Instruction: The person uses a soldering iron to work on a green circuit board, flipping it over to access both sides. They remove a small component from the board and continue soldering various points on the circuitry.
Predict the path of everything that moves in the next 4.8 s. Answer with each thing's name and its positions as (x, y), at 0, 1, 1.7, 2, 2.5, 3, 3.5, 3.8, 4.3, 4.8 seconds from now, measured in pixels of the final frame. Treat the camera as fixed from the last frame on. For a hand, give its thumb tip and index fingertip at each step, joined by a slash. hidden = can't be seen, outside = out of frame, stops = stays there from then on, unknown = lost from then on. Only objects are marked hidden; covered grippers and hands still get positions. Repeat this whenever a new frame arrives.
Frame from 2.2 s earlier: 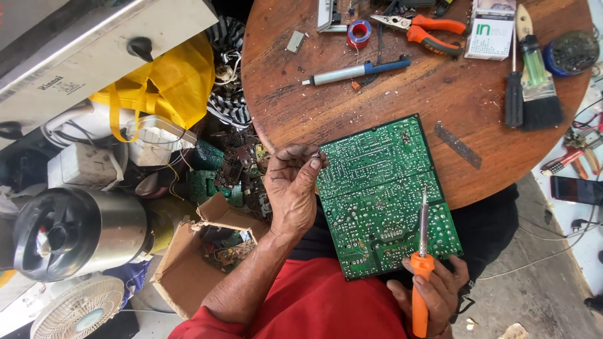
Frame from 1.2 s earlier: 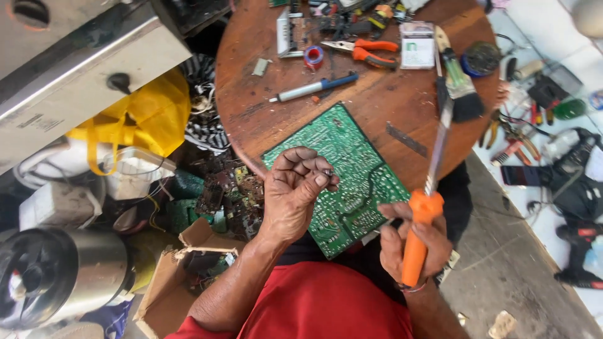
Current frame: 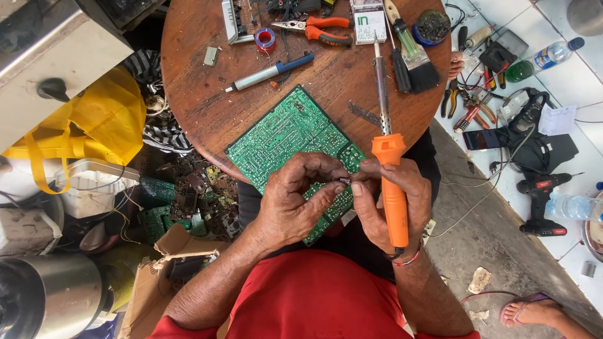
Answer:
green and tan circuit board: (294, 143) (294, 143) (294, 143) (294, 143) (294, 143) (294, 143) (294, 143) (294, 143) (282, 158) (281, 169)
orange soldering iron: (388, 148) (397, 148) (390, 161) (388, 172) (385, 173) (406, 173) (406, 168) (399, 173) (390, 165) (401, 216)
small dark electronic component: (345, 180) (334, 173) (298, 147) (275, 131) (267, 118) hidden hidden hidden hidden hidden
left hand: (342, 184)/(337, 168) (327, 179)/(323, 165) (290, 150)/(301, 137) (271, 135)/(278, 126) (266, 125)/(264, 114) (282, 17)/(287, 21) (276, 4)/(274, 3) (215, 128)/(222, 134) (280, 190)/(276, 187) (272, 195)/(274, 179)
right hand: (361, 183)/(387, 167) (367, 179)/(393, 164) (363, 189)/(384, 177) (368, 204)/(384, 189) (370, 204)/(383, 189) (392, 198)/(404, 186) (393, 192)/(405, 180) (367, 197)/(390, 181) (360, 187)/(381, 172) (349, 244)/(387, 229)

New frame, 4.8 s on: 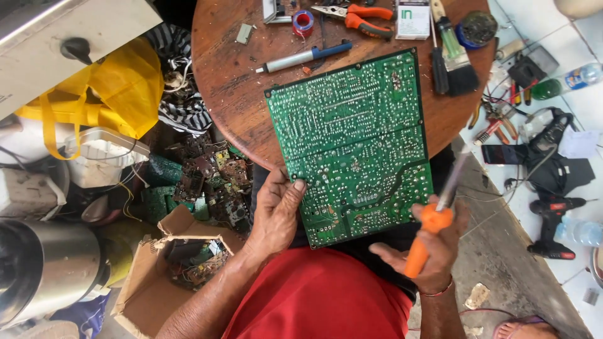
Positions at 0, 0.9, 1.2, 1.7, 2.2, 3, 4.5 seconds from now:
green and tan circuit board: (353, 146) (416, 168) (440, 143) (440, 140) (442, 149) (422, 165) (421, 173)
orange soldering iron: (435, 218) (539, 207) (524, 200) (526, 193) (527, 197) (514, 191) (519, 193)
left hand: (302, 183)/(305, 166) (307, 168)/(311, 153) (324, 152)/(322, 132) (337, 151)/(335, 137) (334, 148)/(338, 144) (329, 149)/(328, 145) (324, 159)/(330, 149)
right hand: (373, 243)/(422, 231) (480, 212)/(531, 222) (486, 197)/(535, 189) (499, 206)/(539, 194) (499, 209)/(538, 199) (483, 210)/(521, 196) (487, 220)/(523, 199)

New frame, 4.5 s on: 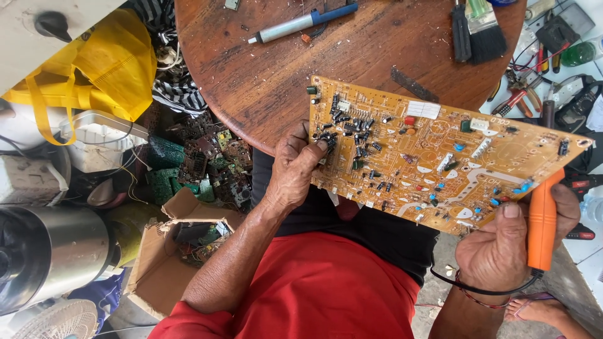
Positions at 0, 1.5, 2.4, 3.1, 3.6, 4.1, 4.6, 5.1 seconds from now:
green and tan circuit board: (433, 158) (431, 156) (412, 169) (417, 160) (407, 160) (413, 159) (422, 156) (415, 157)
orange soldering iron: (548, 181) (565, 198) (560, 230) (561, 228) (555, 222) (559, 216) (575, 213) (566, 213)
left hand: (324, 143)/(331, 131) (318, 136)/(315, 130) (313, 133)/(310, 128) (314, 126)/(311, 125) (315, 128)/(311, 125) (317, 130)/(313, 127) (321, 127)/(317, 128) (321, 126)/(316, 126)
right hand: (508, 212)/(553, 188) (494, 216)/(558, 216) (476, 246)/(539, 250) (486, 238)/(537, 273) (473, 245)/(527, 244) (481, 242)/(536, 237) (495, 235)/(558, 234) (483, 240)/(552, 239)

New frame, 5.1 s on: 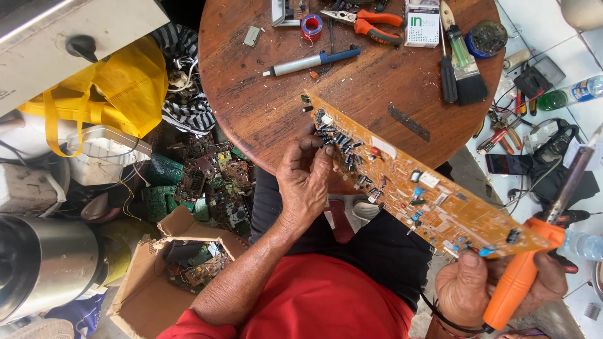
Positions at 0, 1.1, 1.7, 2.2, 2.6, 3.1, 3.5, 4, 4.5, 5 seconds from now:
green and tan circuit board: (413, 181) (333, 213) (342, 199) (342, 196) (343, 192) (418, 150) (416, 164) (399, 163) (386, 154) (377, 158)
orange soldering iron: (544, 234) (387, 272) (398, 257) (389, 253) (386, 248) (568, 211) (561, 130) (529, 126) (516, 116) (508, 116)
left hand: (328, 150)/(323, 150) (301, 156)/(297, 146) (280, 166)/(286, 163) (291, 166)/(286, 161) (302, 166)/(293, 156) (362, 202)/(364, 169) (393, 230)/(407, 225) (388, 243)/(393, 192) (404, 222)/(398, 192) (399, 219)/(408, 201)
right hand: (474, 257)/(533, 257) (364, 291)/(377, 284) (372, 271)/(388, 266) (368, 266)/(382, 261) (366, 267)/(379, 259) (537, 248)/(563, 231) (508, 180)/(557, 150) (481, 165)/(536, 141) (474, 158)/(522, 131) (466, 161)/(515, 135)

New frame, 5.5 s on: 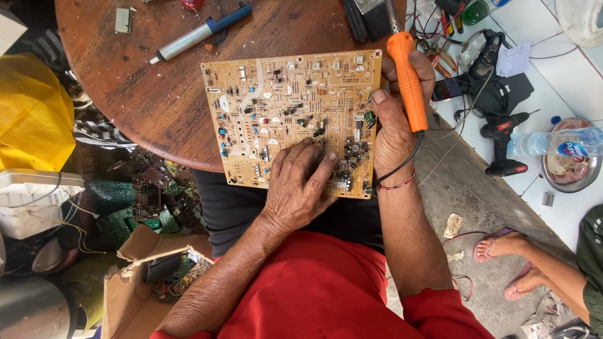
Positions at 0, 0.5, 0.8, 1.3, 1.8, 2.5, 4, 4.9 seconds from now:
green and tan circuit board: (294, 122) (314, 120) (313, 120) (317, 120) (323, 117) (327, 117) (316, 122) (310, 119)
orange soldering iron: (399, 45) (428, 40) (425, 40) (425, 41) (431, 42) (431, 49) (424, 49) (421, 48)
left hand: (339, 184)/(332, 156) (308, 183)/(298, 155) (293, 176)/(282, 153) (291, 179)/(281, 152) (286, 185)/(264, 153) (289, 183)/(280, 153) (311, 202)/(277, 146) (328, 197)/(312, 130)
right hand: (378, 96)/(413, 58) (401, 91)/(442, 53) (399, 91)/(439, 52) (402, 92)/(439, 52) (408, 91)/(445, 53) (410, 91)/(444, 58) (403, 93)/(438, 57) (403, 90)/(432, 59)

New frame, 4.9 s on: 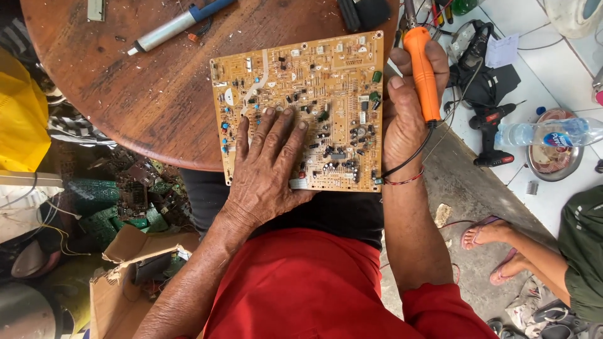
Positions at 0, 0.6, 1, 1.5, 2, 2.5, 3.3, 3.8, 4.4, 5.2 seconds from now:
green and tan circuit board: (301, 115) (299, 116) (300, 116) (300, 116) (301, 116) (281, 76) (237, 107) (267, 126) stops
orange soldering iron: (416, 40) (413, 41) (412, 42) (410, 43) (413, 41) (419, 14) (303, 181) (301, 172) (294, 161) (293, 160)
left hand: (322, 195)/(303, 126) (310, 187)/(302, 142) (310, 187)/(306, 143) (307, 195)/(306, 144) (312, 187)/(308, 132) (283, 167)/(251, 107) (203, 140)/(196, 123) (219, 134)/(230, 130) (219, 124)/(235, 121) (216, 121)/(234, 120)
right hand: (397, 84)/(427, 51) (392, 85)/(426, 49) (390, 87)/(426, 51) (389, 89)/(423, 53) (393, 90)/(427, 53) (398, 75)/(432, 33) (306, 240)/(304, 204) (301, 201)/(299, 179) (297, 186)/(301, 166) (297, 185)/(299, 165)

